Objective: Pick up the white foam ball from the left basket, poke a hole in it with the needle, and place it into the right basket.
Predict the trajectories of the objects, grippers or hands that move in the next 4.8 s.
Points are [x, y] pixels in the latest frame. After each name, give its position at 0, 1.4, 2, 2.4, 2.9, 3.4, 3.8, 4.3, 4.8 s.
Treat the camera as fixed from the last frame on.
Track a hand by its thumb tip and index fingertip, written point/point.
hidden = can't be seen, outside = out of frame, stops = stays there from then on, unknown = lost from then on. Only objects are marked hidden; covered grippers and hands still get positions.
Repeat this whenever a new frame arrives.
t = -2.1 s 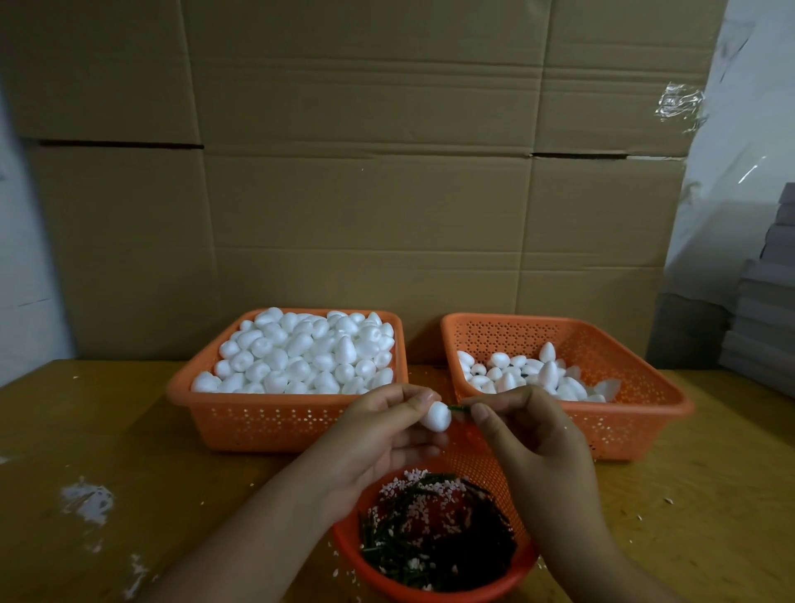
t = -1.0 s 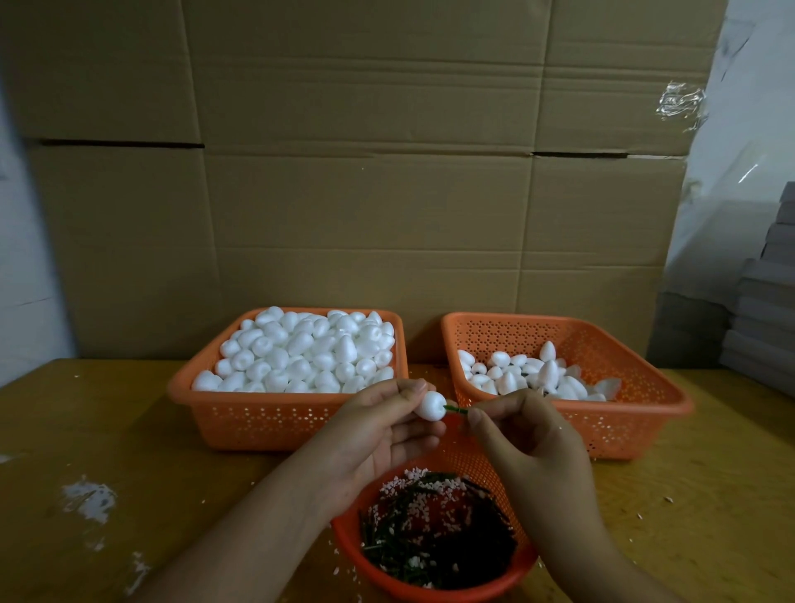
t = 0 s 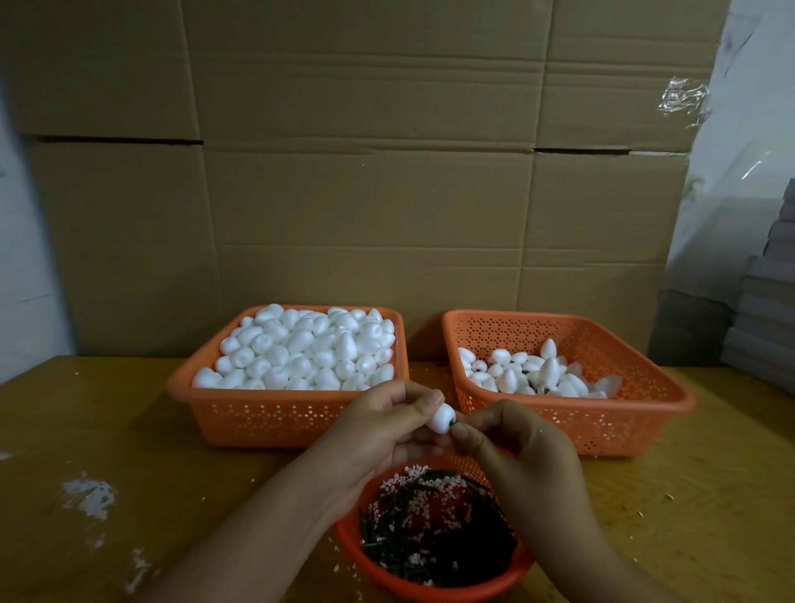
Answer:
white foam ball: [441, 418] [440, 402] [447, 399] [448, 401] [447, 405] [447, 409] [476, 380] hidden hidden
short green stem: [453, 425] [463, 411] [472, 406] [473, 407] [470, 411] [468, 415] [498, 388] hidden hidden
left hand: [444, 397]/[447, 406] [418, 356]/[442, 388] [447, 403]/[452, 392] [445, 397]/[454, 395] [460, 409]/[462, 394] [456, 408]/[459, 400] [457, 388]/[463, 364] [329, 359]/[322, 356] [322, 363]/[321, 373]
right hand: [453, 433]/[455, 436] [469, 414]/[460, 424] [477, 404]/[469, 417] [465, 417]/[468, 416] [471, 409]/[468, 431] [469, 412]/[465, 423] [502, 386]/[496, 395] [571, 373]/[572, 366] [399, 541]/[372, 478]

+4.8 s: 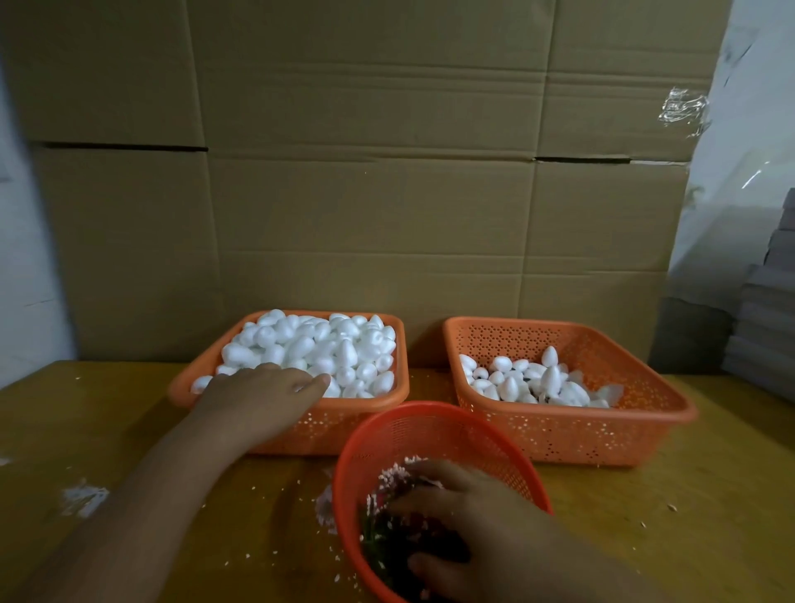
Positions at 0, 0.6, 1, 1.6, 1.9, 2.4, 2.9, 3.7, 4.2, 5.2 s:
white foam ball: hidden hidden hidden [441, 400] [441, 424] [432, 413] [421, 409] [460, 425] [459, 424] [443, 417]
left hand: [324, 370]/[323, 379] [299, 371]/[314, 386] [300, 371]/[322, 372] [443, 410]/[458, 388] [452, 434]/[467, 409] [459, 413]/[443, 399] [417, 360]/[441, 425] [471, 432]/[472, 410] [476, 401]/[467, 429] [442, 434]/[479, 412]
right hand: [400, 551]/[373, 487] [401, 558]/[373, 504] [400, 556]/[376, 508] [403, 556]/[376, 505] [412, 541]/[381, 494] [409, 538]/[386, 478] [408, 534]/[384, 487] [410, 531]/[384, 494] [410, 532]/[385, 496] [410, 535]/[382, 489]

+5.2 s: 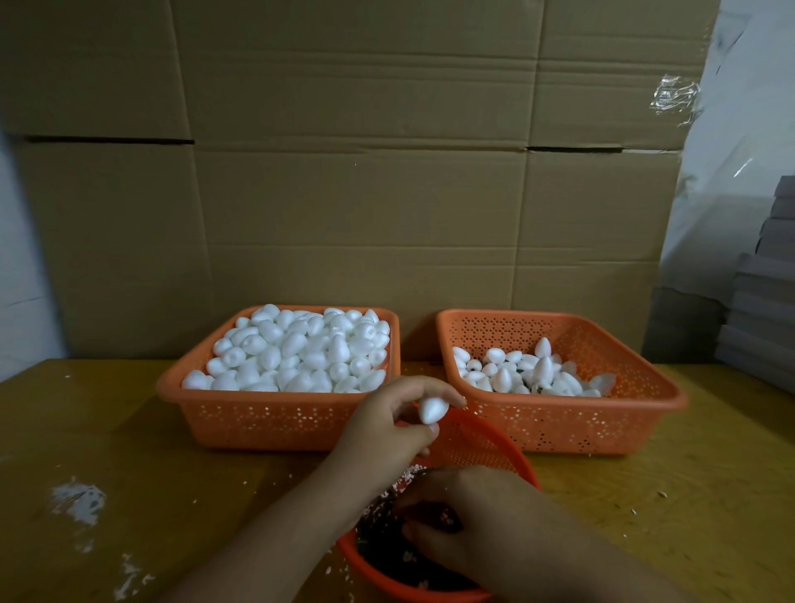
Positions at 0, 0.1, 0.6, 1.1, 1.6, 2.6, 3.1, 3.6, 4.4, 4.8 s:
white foam ball: [434, 409] [430, 408] [438, 397] [436, 401] [439, 397] [448, 398] [445, 404] [442, 402] [449, 393] [454, 400]
left hand: [433, 426]/[469, 403] [429, 426]/[464, 404] [453, 384]/[454, 422] [444, 404]/[455, 404] [446, 398]/[451, 385] [451, 401]/[460, 381] [454, 425]/[443, 395] [454, 418]/[453, 389] [451, 399]/[464, 386] [463, 408]/[466, 391]
right hand: [400, 526]/[373, 481] [399, 539]/[369, 488] [400, 543]/[370, 494] [399, 541]/[369, 488] [399, 538]/[371, 486] stops

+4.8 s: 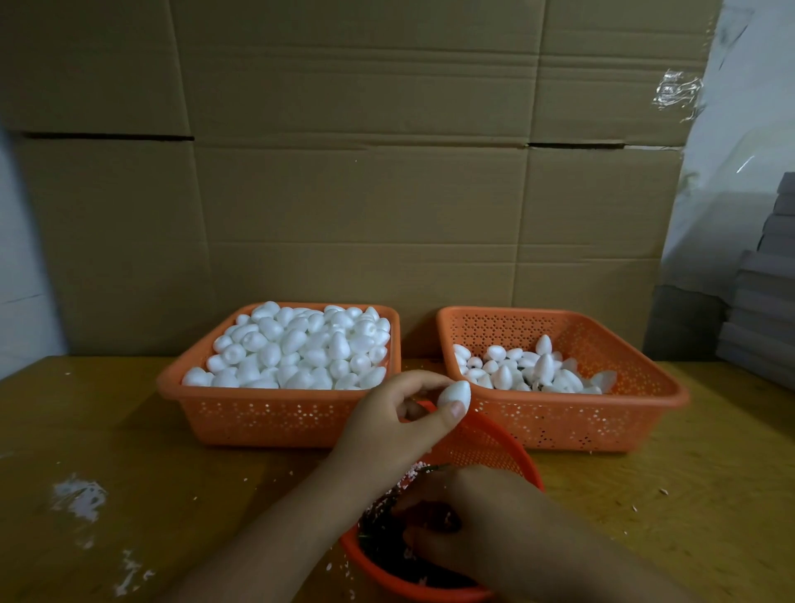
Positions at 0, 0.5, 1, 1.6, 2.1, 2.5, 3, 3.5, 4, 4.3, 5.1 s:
white foam ball: [455, 397] [444, 395] [445, 395] [437, 394] [432, 395] [440, 404] [434, 408] [429, 402] [439, 400] [439, 402] [445, 395]
short green stem: hidden hidden hidden hidden [466, 395] [462, 404] [454, 418] [455, 404] [460, 403] [462, 408] [469, 399]
left hand: [464, 404]/[466, 388] [445, 401]/[450, 383] [448, 400]/[462, 375] [437, 402]/[446, 376] [431, 401]/[452, 378] [433, 412]/[463, 386] [446, 415]/[461, 396] [430, 406]/[450, 391] [443, 391]/[456, 390] [446, 401]/[455, 393] [456, 407]/[458, 381]
right hand: [402, 529]/[372, 482] [401, 531]/[373, 488] [403, 559]/[365, 500] [425, 491]/[395, 482] [479, 398]/[464, 389] [466, 406]/[455, 399] [450, 421]/[462, 403] [456, 419]/[454, 410] [459, 412]/[461, 416] [460, 415]/[462, 420] [469, 401]/[463, 418]

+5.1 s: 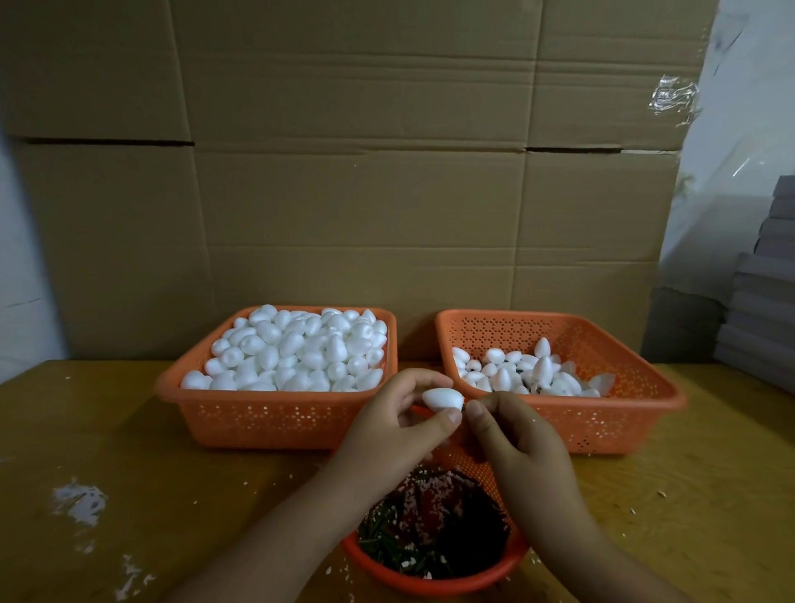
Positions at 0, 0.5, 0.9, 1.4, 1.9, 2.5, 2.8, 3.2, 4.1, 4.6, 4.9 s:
white foam ball: [443, 399] [446, 403] [447, 400] [450, 406] [446, 401] [449, 408] [446, 410] [444, 401] [467, 393] hidden hidden
short green stem: [467, 403] [469, 405] [470, 404] [473, 406] [471, 406] [473, 407] [459, 400] [437, 381] hidden hidden hidden
left hand: [455, 411]/[457, 384] [457, 409]/[462, 390] [458, 409]/[461, 388] [461, 415]/[464, 390] [460, 411]/[462, 391] [461, 414]/[463, 394] [459, 415]/[459, 395] [456, 399]/[455, 384] [449, 393]/[458, 373] [325, 343]/[330, 325] [327, 361]/[320, 386]
right hand: [467, 404]/[461, 421] [475, 399]/[466, 430] [468, 405]/[463, 420] [482, 403]/[478, 443] [470, 405]/[468, 423] [484, 400]/[473, 431] [475, 406]/[455, 418] [445, 419]/[459, 400] [457, 408]/[459, 389] [526, 375]/[531, 326] [408, 505]/[386, 467]

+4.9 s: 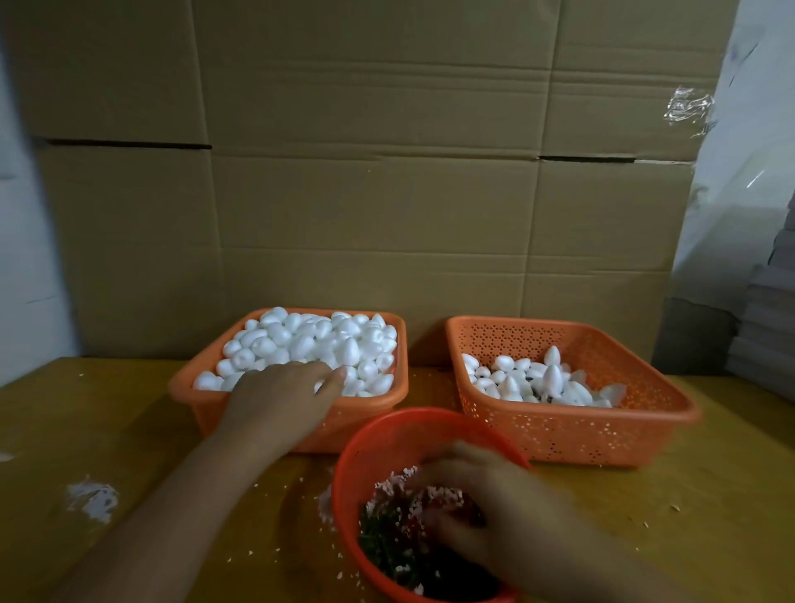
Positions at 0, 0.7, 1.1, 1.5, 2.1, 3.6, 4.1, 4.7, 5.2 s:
white foam ball: hidden hidden [442, 424] [438, 425] [460, 431] [444, 404] [448, 411] [441, 403] [436, 396]
left hand: [339, 365]/[332, 389] [346, 342]/[353, 343] [453, 425]/[455, 412] [439, 438]/[446, 418] [475, 424]/[466, 427] [456, 418]/[466, 390] [469, 423]/[461, 407] [453, 413]/[455, 393] [431, 382]/[447, 393]
right hand: [420, 512]/[398, 473] [426, 534]/[403, 512] [428, 514]/[403, 497] [424, 517]/[406, 499] [423, 519]/[402, 489] [422, 523]/[402, 485] [427, 552]/[401, 521] [446, 482]/[417, 480] [446, 493]/[424, 496]

